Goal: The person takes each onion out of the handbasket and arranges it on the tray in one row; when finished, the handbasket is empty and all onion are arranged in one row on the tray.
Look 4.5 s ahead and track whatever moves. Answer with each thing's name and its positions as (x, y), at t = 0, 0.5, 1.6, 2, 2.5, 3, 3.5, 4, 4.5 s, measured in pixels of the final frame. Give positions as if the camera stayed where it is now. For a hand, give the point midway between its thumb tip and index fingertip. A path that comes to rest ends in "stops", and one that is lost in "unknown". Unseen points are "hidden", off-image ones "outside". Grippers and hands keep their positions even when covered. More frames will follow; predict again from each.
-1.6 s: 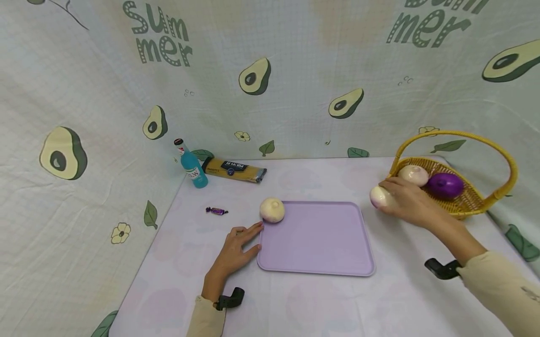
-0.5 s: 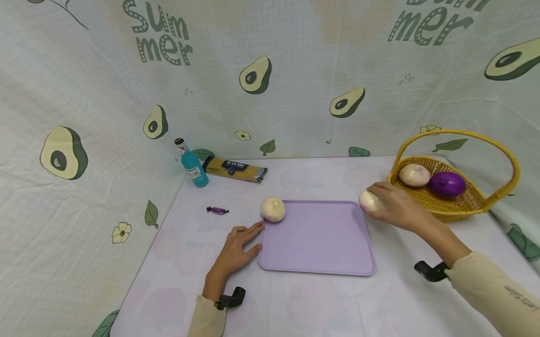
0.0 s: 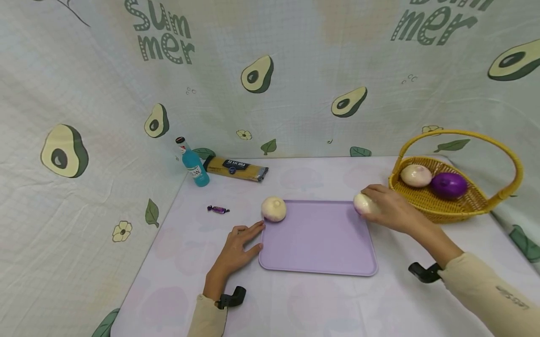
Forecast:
white onion: (365, 203) (360, 206) (348, 208) (341, 207) (337, 208) (332, 208) (325, 209) (319, 210) (315, 210)
right hand: (367, 205) (362, 207) (348, 208) (342, 208) (337, 209) (332, 210) (324, 212) (318, 212) (314, 211)

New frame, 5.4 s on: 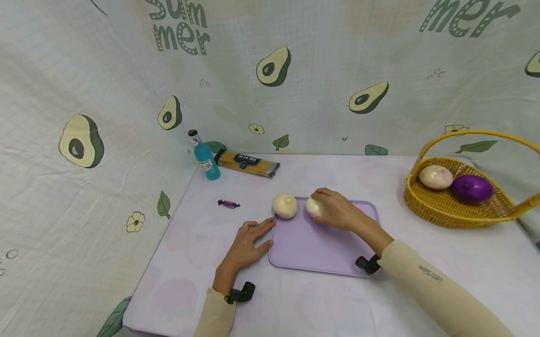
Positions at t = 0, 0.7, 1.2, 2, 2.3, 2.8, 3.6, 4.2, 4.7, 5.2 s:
right hand: (316, 209) (310, 208) (307, 206) (308, 204) (317, 201) (347, 197) (390, 186) (421, 177) (438, 168) (446, 168)

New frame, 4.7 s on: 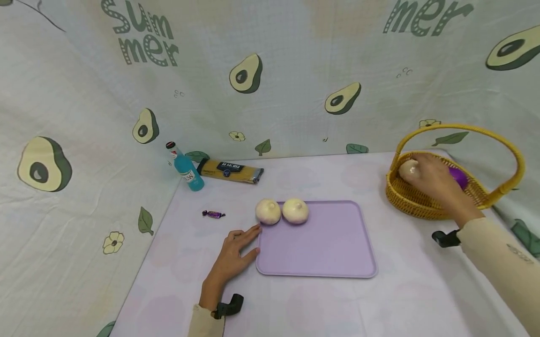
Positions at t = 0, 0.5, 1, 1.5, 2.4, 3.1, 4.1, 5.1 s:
white onion: (413, 171) (414, 171) (413, 170) (412, 171) (412, 174) (415, 177) (413, 179) (403, 183)
right hand: (415, 164) (422, 163) (422, 165) (417, 164) (417, 170) (421, 174) (420, 177) (411, 184)

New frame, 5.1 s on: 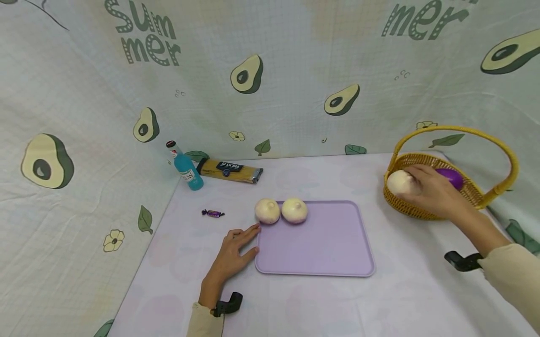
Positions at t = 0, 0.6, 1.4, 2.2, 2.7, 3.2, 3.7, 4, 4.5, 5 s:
white onion: (401, 183) (392, 185) (383, 190) (373, 195) (364, 197) (358, 200) (350, 203) (345, 203) (339, 205) (332, 207)
right hand: (408, 184) (399, 187) (389, 191) (377, 197) (369, 199) (362, 202) (353, 203) (348, 204) (341, 206) (334, 207)

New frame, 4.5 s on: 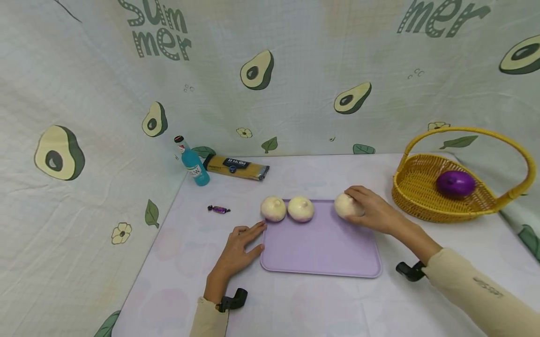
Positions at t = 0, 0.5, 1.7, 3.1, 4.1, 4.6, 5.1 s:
white onion: (347, 205) (340, 207) (329, 209) stops
right hand: (349, 206) (343, 208) (331, 210) (330, 206) (351, 203) (361, 202) (367, 201)

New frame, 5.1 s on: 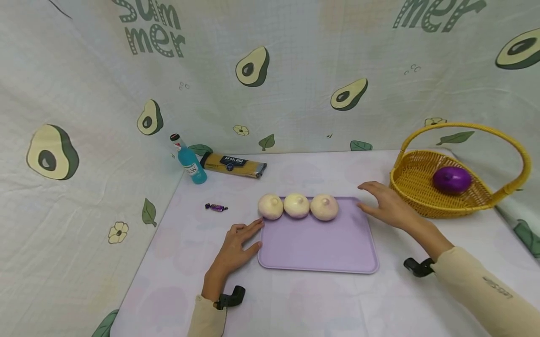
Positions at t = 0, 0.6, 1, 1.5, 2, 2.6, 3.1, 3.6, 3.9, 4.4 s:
right hand: (363, 198) (372, 197) (378, 196) (385, 192) (394, 188) (405, 183) (417, 181) (436, 179) (440, 176) (455, 172)

